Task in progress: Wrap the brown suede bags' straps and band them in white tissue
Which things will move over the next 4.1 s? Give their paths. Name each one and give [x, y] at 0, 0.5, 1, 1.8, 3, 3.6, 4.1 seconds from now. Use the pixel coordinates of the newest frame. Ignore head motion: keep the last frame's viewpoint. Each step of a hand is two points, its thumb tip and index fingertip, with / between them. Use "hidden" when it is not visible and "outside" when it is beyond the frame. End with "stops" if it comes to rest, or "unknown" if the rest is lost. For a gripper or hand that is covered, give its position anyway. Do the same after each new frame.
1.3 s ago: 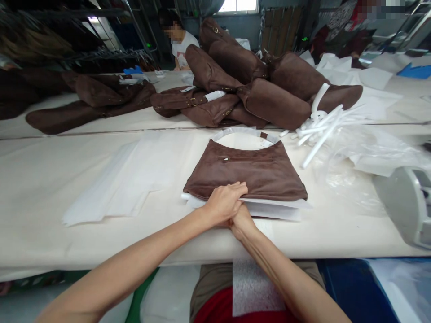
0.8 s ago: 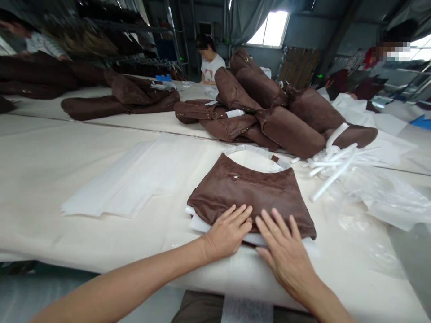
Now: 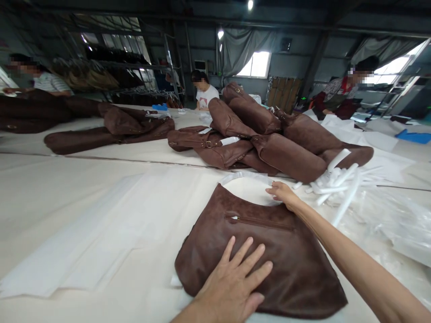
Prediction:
long white tissue band: [266, 249] [264, 186] [262, 229] outside [266, 261] [264, 253] [264, 245]
left hand: [260, 300]/[272, 267] [261, 299]/[271, 267] [262, 290]/[260, 250] [268, 287]/[270, 251] [253, 251]/[252, 260] [267, 269]/[272, 241] [263, 260]/[269, 236]

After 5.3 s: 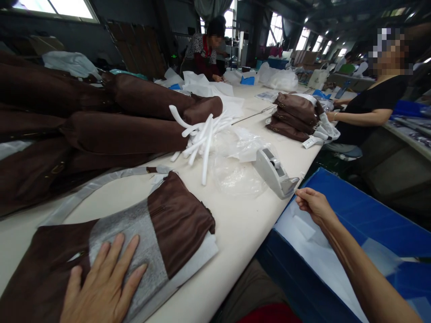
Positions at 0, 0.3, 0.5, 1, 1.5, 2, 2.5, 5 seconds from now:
long white tissue band: [128, 251] [135, 261] [134, 267] [134, 268] [130, 267] [127, 253] [127, 251] [138, 266]
left hand: [134, 273]/[135, 240] [141, 274]/[138, 246] [144, 276]/[138, 247] [146, 279]/[138, 249] [142, 277]/[137, 248] [134, 275]/[135, 243] [134, 274]/[134, 241] [141, 277]/[138, 249]
right hand: [296, 192]/[301, 200] [268, 219]/[279, 230] [197, 246]/[214, 251] [144, 231]/[142, 230] [168, 198]/[185, 206] [290, 172]/[295, 178] [290, 164]/[288, 167] [251, 277]/[267, 270]

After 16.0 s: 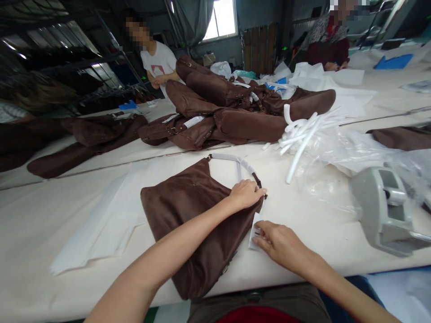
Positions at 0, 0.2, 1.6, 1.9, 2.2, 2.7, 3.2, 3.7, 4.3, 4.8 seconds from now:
brown suede bag with hang tag: [199, 224] [201, 223] [183, 191] [190, 188] [181, 197] [183, 233] stops
small white tissue sheet: hidden hidden hidden [332, 155] [327, 177] [282, 212] [251, 200] [250, 203] [252, 205] [246, 197]
left hand: [265, 192]/[260, 189] [271, 194]/[267, 187] [248, 204]/[246, 216] [247, 203]/[245, 216] [248, 205]/[247, 216] [243, 203]/[245, 210] [244, 204]/[243, 212] [246, 206]/[251, 201] [250, 208]/[254, 207] [248, 205]/[256, 212]
right hand: [260, 235]/[260, 235] [265, 216]/[268, 228] [324, 157]/[328, 153] [318, 162]/[323, 157] [320, 193]/[313, 189] [293, 210]/[294, 206] [255, 202]/[255, 197] [256, 205]/[256, 198] [273, 209]/[266, 210] [254, 206]/[260, 207]

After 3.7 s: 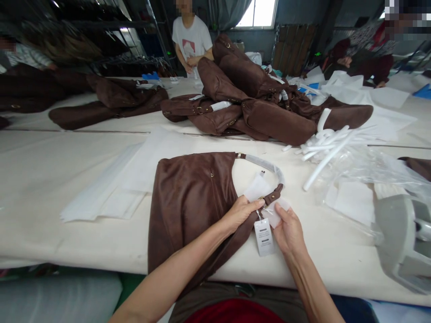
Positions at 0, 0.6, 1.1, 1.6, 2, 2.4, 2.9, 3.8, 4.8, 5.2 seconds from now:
brown suede bag with hang tag: [195, 211] [197, 211] [197, 212] [199, 211] [200, 211] [198, 209] [199, 207] [196, 193] [221, 181] [226, 182]
left hand: [269, 201]/[269, 197] [270, 204]/[271, 203] [268, 200]/[272, 209] [276, 211]/[277, 208] [273, 209]/[276, 218] [273, 211]/[274, 214] [270, 206]/[262, 203] [270, 207]/[262, 209] [276, 207]/[267, 205] [275, 208]/[268, 204]
right hand: [275, 202]/[274, 196] [290, 211]/[282, 210] [271, 203]/[275, 205] [272, 200]/[271, 196] [260, 188]/[267, 193] [281, 211]/[270, 206] [279, 204]/[269, 206] [307, 211]/[291, 200] outside outside

